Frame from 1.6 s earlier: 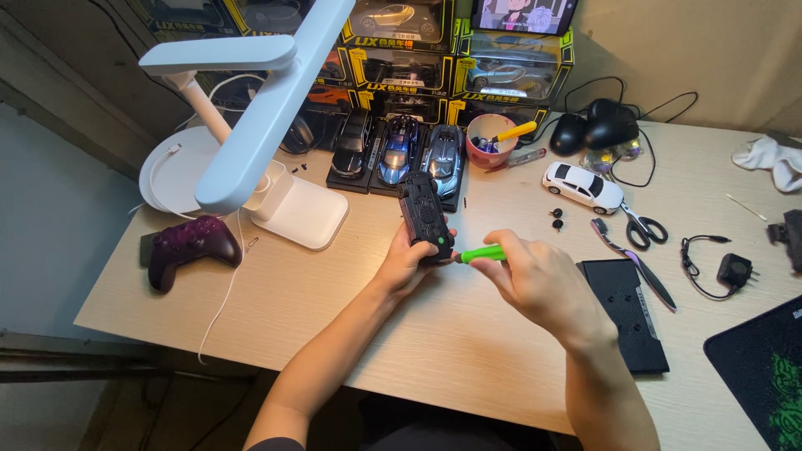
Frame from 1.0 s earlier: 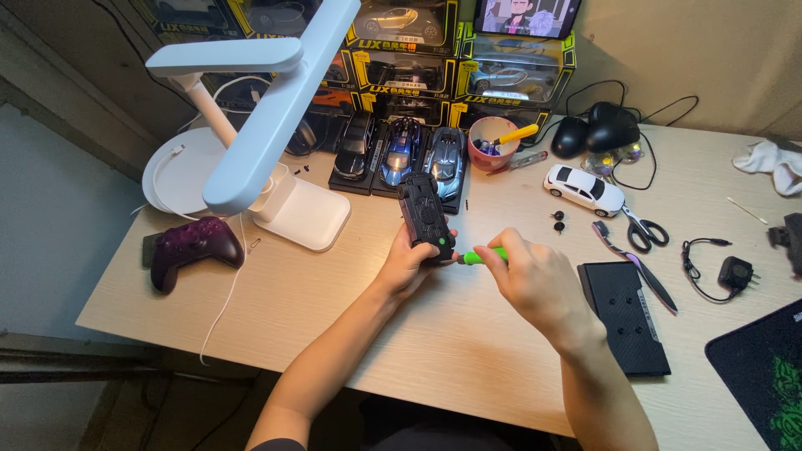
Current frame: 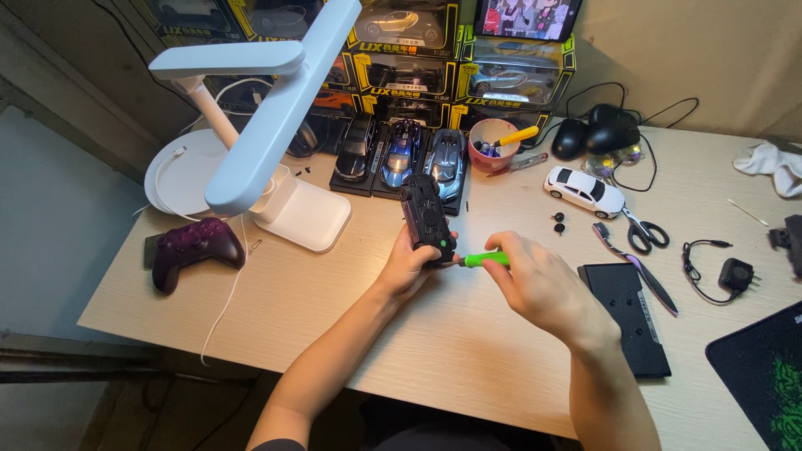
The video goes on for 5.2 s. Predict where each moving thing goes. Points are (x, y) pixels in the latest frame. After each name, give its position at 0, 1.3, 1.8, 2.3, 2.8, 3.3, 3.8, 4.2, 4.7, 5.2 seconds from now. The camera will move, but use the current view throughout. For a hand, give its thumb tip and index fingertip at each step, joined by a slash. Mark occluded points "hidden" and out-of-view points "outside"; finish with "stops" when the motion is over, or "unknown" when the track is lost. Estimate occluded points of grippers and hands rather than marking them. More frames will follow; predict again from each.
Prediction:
dark purple model car with black underside: (427, 219) (431, 223) (431, 223) (432, 223) (429, 220) (474, 245) (443, 224) (428, 218) (413, 212) (414, 212)
green-handled screwdriver: (482, 259) (482, 262) (484, 268) (490, 267) (510, 262) (534, 259) (543, 258) (531, 257) (472, 287) (463, 288)
left hand: (442, 252)/(435, 220) (445, 259)/(442, 224) (443, 258)/(439, 223) (444, 260)/(440, 224) (442, 257)/(436, 218) (440, 267)/(463, 229) (442, 259)/(442, 209) (437, 252)/(433, 214) (431, 237)/(418, 207) (429, 237)/(418, 208)
right hand: (491, 262)/(491, 249) (495, 250)/(509, 198) (495, 271)/(496, 215) (491, 272)/(507, 210) (505, 264)/(508, 253) (535, 263)/(548, 245) (547, 263)/(562, 247) (540, 258)/(552, 246) (461, 300)/(457, 291) (453, 297)/(458, 294)

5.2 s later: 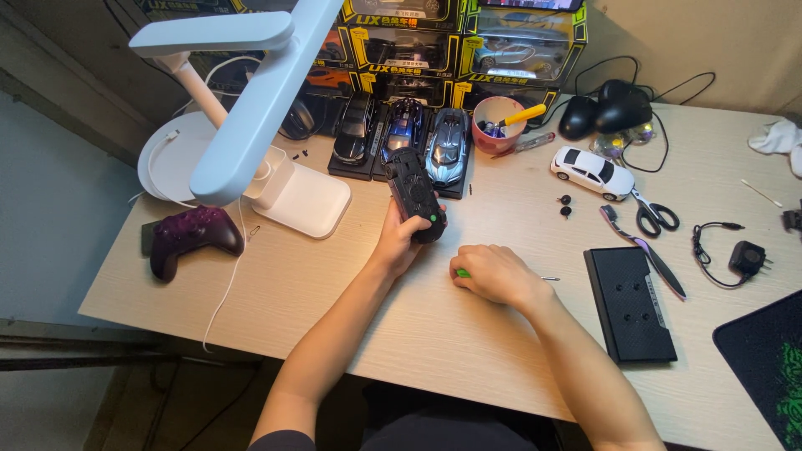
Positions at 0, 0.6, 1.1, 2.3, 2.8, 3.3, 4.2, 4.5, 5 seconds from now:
dark purple model car with black underside: (416, 195) (445, 221) (555, 259) (432, 240) (361, 240) (359, 242) (368, 193) (372, 181) (392, 192)
green-handled screwdriver: (466, 273) (695, 334) (668, 356) (540, 309) (438, 288) (483, 258) (505, 220) (490, 219) (472, 226)
black rectangular display base: (630, 304) (630, 304) (604, 295) (513, 261) (425, 241) (422, 238) (426, 219) stops
left hand: (431, 221)/(420, 191) (452, 252)/(458, 212) (558, 293)/(564, 257) (442, 269)/(441, 233) (377, 267)/(367, 234) (379, 271)/(366, 236) (380, 223)/(373, 191) (377, 202)/(391, 170) (389, 204)/(410, 185)
right hand: (456, 282)/(461, 279) (680, 324)/(678, 324) (645, 322)/(632, 328) (520, 268)/(511, 269) (407, 243)/(396, 245) (458, 248)/(456, 255) (477, 215)/(472, 214) (468, 222)/(467, 220) (454, 227)/(457, 229)

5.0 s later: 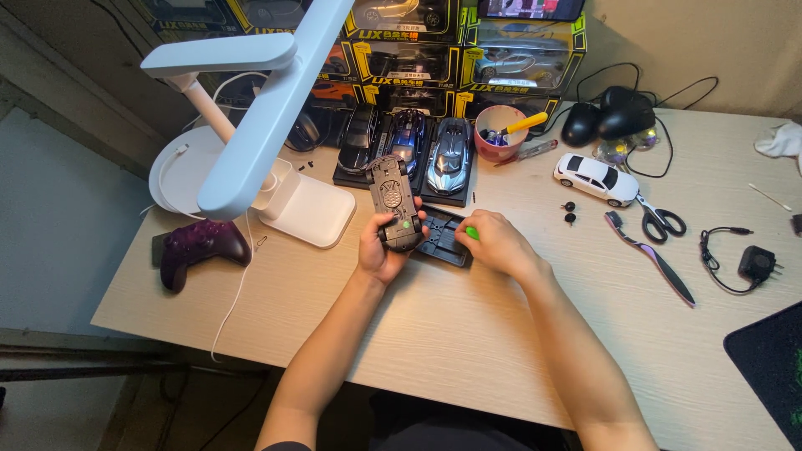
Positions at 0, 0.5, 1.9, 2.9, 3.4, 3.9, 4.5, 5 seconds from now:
dark purple model car with black underside: (395, 203) (421, 218) (463, 284) (473, 302) stops
green-handled screwdriver: (475, 236) (539, 203) (514, 220) (520, 231) (525, 235) (523, 233) (525, 234) (528, 238)
left hand: (392, 215)/(413, 195) (398, 204)/(441, 207) (465, 267)/(472, 245) (477, 281)/(502, 277) (479, 276)/(504, 289) (481, 278)/(504, 289) (482, 278)/(505, 290) (482, 286)/(499, 269)
right hand: (457, 236)/(460, 238) (518, 202)/(527, 204) (518, 205)/(537, 215) (515, 215)/(533, 184) (525, 235)/(521, 214) (516, 215)/(543, 230) (511, 227)/(542, 230) (532, 233)/(540, 228)

